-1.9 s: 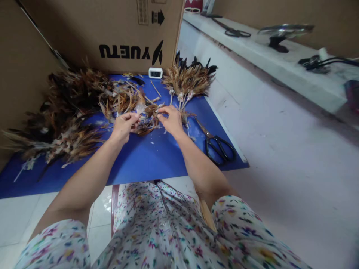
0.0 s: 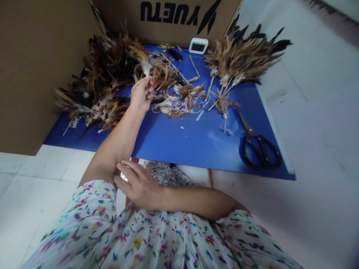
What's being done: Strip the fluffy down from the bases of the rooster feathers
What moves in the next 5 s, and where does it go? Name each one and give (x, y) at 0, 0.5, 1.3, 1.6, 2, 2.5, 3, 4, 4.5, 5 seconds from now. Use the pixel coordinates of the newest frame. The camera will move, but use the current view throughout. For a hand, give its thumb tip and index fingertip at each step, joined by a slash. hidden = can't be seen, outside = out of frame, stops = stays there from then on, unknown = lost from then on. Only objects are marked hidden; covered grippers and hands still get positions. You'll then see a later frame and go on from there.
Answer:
small bunch of brown feathers with grey down: (146, 66) (151, 67) (173, 81) (185, 87) (189, 93) (189, 99) (191, 100) (184, 96) (180, 91) (180, 89)
black-tipped feather: hidden hidden hidden hidden hidden hidden hidden hidden (193, 105) (201, 98)
left hand: (149, 76)/(151, 80) (154, 76)/(153, 81) (173, 91)/(169, 93) (183, 96)/(177, 101) (187, 102)/(181, 106) (186, 106)/(182, 112) (186, 108)/(182, 113) (183, 105)/(179, 109) (182, 100)/(176, 105) (182, 99)/(175, 103)
right hand: (123, 183)/(113, 179) (168, 112)/(163, 109) (192, 95)/(193, 96) (194, 103)/(193, 104) (201, 109)/(197, 111) (192, 108)/(190, 113) (193, 109)/(190, 114) (204, 102)/(200, 103) (196, 105)/(195, 107) (206, 94)/(205, 101)

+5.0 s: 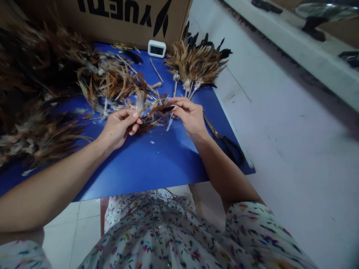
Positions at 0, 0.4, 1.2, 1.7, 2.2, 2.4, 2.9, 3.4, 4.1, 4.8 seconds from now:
small bunch of brown feathers with grey down: (140, 102) (146, 109) (152, 136) (138, 105) (137, 107) (140, 107) (139, 107) (128, 95) (124, 93) (128, 95)
black-tipped feather: (165, 109) (162, 95) (78, 114) stops
left hand: (143, 113)/(137, 118) (148, 123)/(144, 126) (154, 149)/(151, 154) (145, 122)/(142, 124) (147, 120)/(144, 124) (147, 121)/(145, 125) (147, 125)/(144, 126) (136, 111)/(133, 112) (133, 105)/(128, 109) (135, 108)/(132, 110)
right hand: (170, 105)/(170, 112) (162, 88)/(165, 98) (98, 108)/(98, 107) (146, 124)/(141, 119) (140, 116)/(141, 119) (139, 116)/(144, 121) (139, 117)/(146, 125) (158, 111)/(155, 106) (162, 100)/(160, 101) (161, 103)/(165, 103)

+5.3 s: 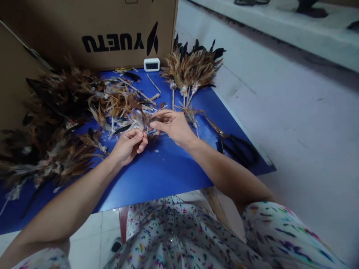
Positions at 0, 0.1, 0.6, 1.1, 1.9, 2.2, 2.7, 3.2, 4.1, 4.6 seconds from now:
small bunch of brown feathers with grey down: (139, 122) (140, 122) (140, 123) (139, 124) (129, 115) (126, 113) (126, 113) (126, 113) (130, 115) (137, 118)
left hand: (146, 133)/(144, 138) (147, 134)/(145, 138) (149, 135)/(148, 139) (150, 136)/(147, 139) (136, 121)/(134, 126) (134, 120)/(131, 124) (133, 121)/(131, 124) (134, 120)/(131, 124) (137, 125)/(133, 127) (143, 129)/(140, 131)
right hand: (148, 125)/(150, 119) (148, 127)/(149, 122) (147, 129)/(148, 127) (146, 131)/(146, 128) (155, 123)/(151, 121) (158, 119)/(153, 120) (151, 112)/(150, 115) (156, 118)/(157, 120) (155, 123)/(158, 125) (156, 123)/(159, 124)

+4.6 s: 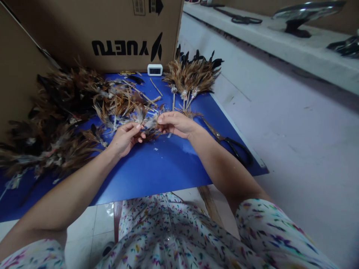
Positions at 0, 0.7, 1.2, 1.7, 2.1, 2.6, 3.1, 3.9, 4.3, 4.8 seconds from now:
small bunch of brown feathers with grey down: (140, 117) (142, 118) (140, 118) (141, 119) (141, 120) (142, 120) (141, 121) (127, 110) (126, 110) (119, 107)
left hand: (144, 127)/(141, 129) (145, 128)/(143, 131) (144, 126)/(141, 129) (145, 128)/(143, 131) (148, 130)/(145, 133) (148, 130)/(146, 134) (147, 130)/(145, 133) (134, 117)/(131, 120) (132, 116)/(131, 120) (126, 112)/(125, 117)
right hand: (156, 122)/(159, 123) (157, 124)/(158, 125) (155, 122)/(154, 120) (146, 128)/(146, 127) (145, 125)/(146, 126) (144, 125)/(146, 125) (145, 125)/(144, 126) (162, 112)/(159, 111) (155, 107)/(151, 108) (146, 116)/(142, 116)

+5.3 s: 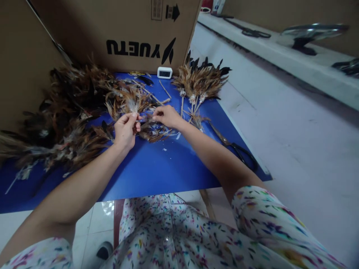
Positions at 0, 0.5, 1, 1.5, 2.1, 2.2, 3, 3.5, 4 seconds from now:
small bunch of brown feathers with grey down: (134, 105) (146, 113) (155, 118) (156, 119) stops
golden-brown feather: (149, 118) (158, 112) (163, 115) (162, 118) hidden hidden hidden hidden hidden
left hand: (139, 111)/(138, 116) (151, 119)/(147, 124) (158, 127)/(153, 130) (158, 127)/(154, 131) (157, 127)/(153, 132) (158, 127)/(154, 132) (158, 129)/(155, 134) stops
right hand: (153, 119)/(152, 119) (160, 117)/(164, 117) (157, 122)/(160, 120) (156, 125)/(158, 122) (154, 125)/(159, 124) (154, 125)/(158, 124) (158, 127)/(158, 124) stops

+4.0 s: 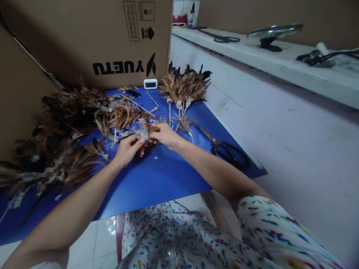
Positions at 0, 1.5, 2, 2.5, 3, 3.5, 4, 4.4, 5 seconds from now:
small bunch of brown feathers with grey down: (145, 132) (127, 122) (125, 121) (118, 120) (109, 118) stops
left hand: (146, 140)/(145, 145) (133, 129)/(130, 133) (130, 128)/(128, 132) (123, 125)/(122, 130) (115, 122)/(115, 128) stops
right hand: (148, 137)/(145, 133) (145, 148)/(144, 144) (146, 148)/(148, 148) (153, 132)/(146, 122) unknown

